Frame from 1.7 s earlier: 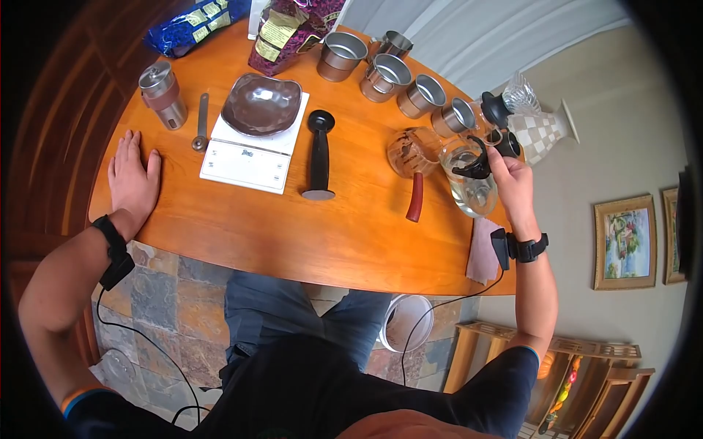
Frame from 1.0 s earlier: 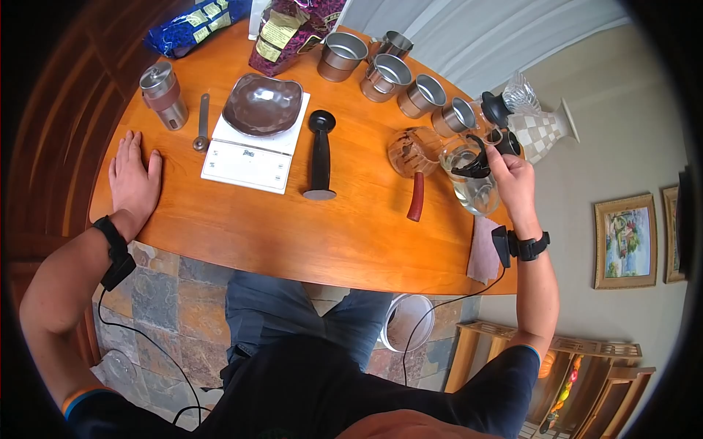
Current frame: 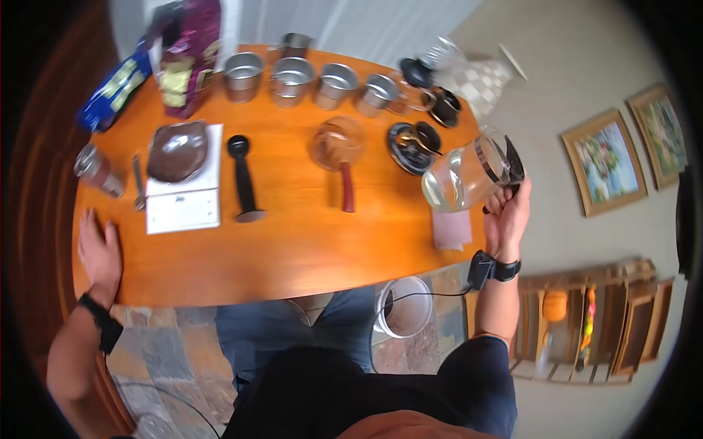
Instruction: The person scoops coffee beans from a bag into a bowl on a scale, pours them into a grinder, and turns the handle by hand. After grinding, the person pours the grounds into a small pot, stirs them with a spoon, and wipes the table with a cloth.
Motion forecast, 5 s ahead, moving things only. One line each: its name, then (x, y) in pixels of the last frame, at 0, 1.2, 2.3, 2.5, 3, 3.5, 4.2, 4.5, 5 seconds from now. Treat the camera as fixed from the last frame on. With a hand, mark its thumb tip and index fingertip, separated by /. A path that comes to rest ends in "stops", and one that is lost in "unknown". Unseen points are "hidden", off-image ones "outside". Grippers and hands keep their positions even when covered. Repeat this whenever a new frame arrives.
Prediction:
glass kettle with black handle: (470, 175) (498, 218) stops
small glass pot with reddish wooden handle: (338, 147) (338, 147) (338, 154) (349, 194) (338, 221) (365, 184) (354, 183) (355, 190) (336, 191)
left hand: (105, 225)/(90, 210) (106, 224)/(90, 212) (104, 223)/(101, 216) (88, 234)/(91, 227) (120, 234)/(124, 229) (113, 238)/(117, 234) stops
right hand: (524, 172)/(509, 187) (521, 253)/(514, 252) (357, 191)/(340, 191) (366, 254)/(353, 255) (364, 286)/(348, 290) (384, 238)/(366, 243) (379, 235)/(361, 244) (377, 245)/(361, 251) (369, 244)/(354, 250)

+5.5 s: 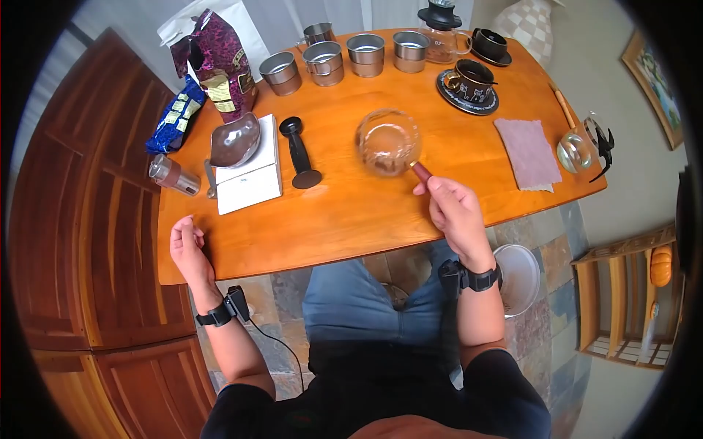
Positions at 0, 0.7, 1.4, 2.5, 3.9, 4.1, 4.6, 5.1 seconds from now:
small glass pot with reddish wooden handle: (389, 144) (381, 148) hidden (375, 157) (369, 169) (391, 146) (370, 167) (387, 149)

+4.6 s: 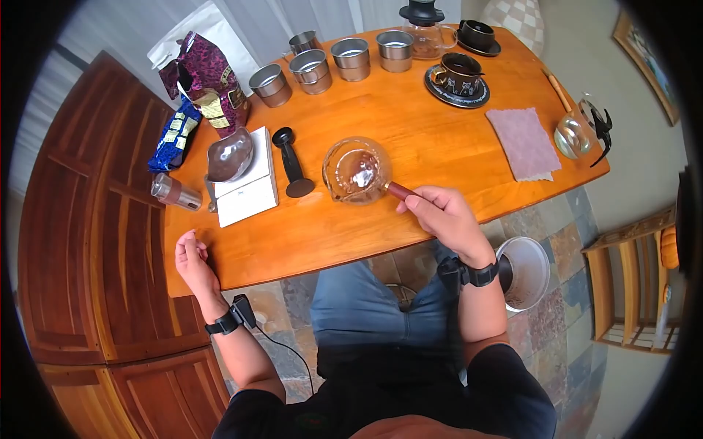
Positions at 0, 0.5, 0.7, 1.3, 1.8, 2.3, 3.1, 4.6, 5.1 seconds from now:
small glass pot with reddish wooden handle: (357, 171) (372, 152) (361, 166) (364, 165) (365, 163) (373, 151) (374, 145) (364, 168) (362, 171)

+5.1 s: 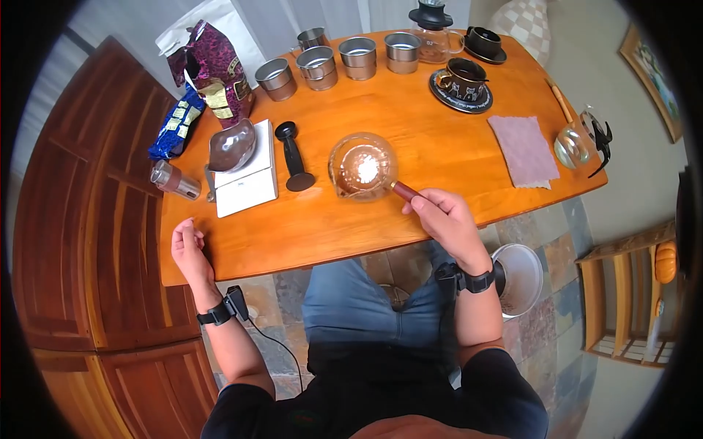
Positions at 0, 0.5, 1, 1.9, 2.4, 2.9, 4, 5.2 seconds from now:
small glass pot with reddish wooden handle: (364, 168) (378, 150) (388, 141) (380, 150) (383, 149) (379, 148) hidden (380, 149)
right hand: (415, 199)/(406, 208) (416, 186)/(405, 198) (420, 185)/(409, 195) (419, 188)/(407, 197) (420, 188)/(409, 196) (415, 191)/(405, 200) unknown

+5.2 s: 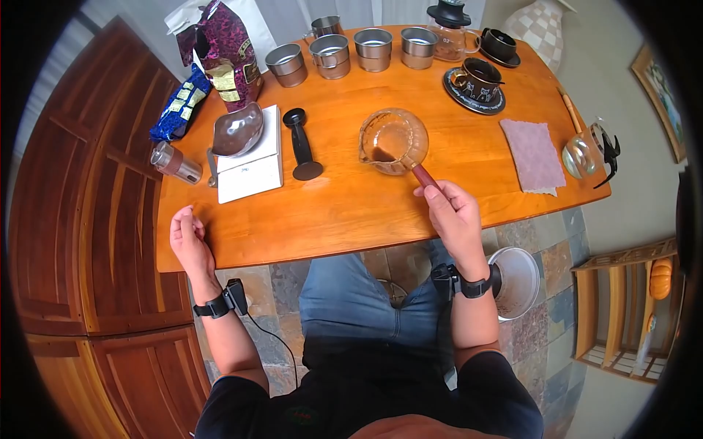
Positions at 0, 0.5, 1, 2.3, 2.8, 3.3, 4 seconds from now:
right hand: (427, 191)/(416, 195) (427, 190)/(416, 194) (428, 187)/(416, 192) (437, 181)/(421, 192) stops

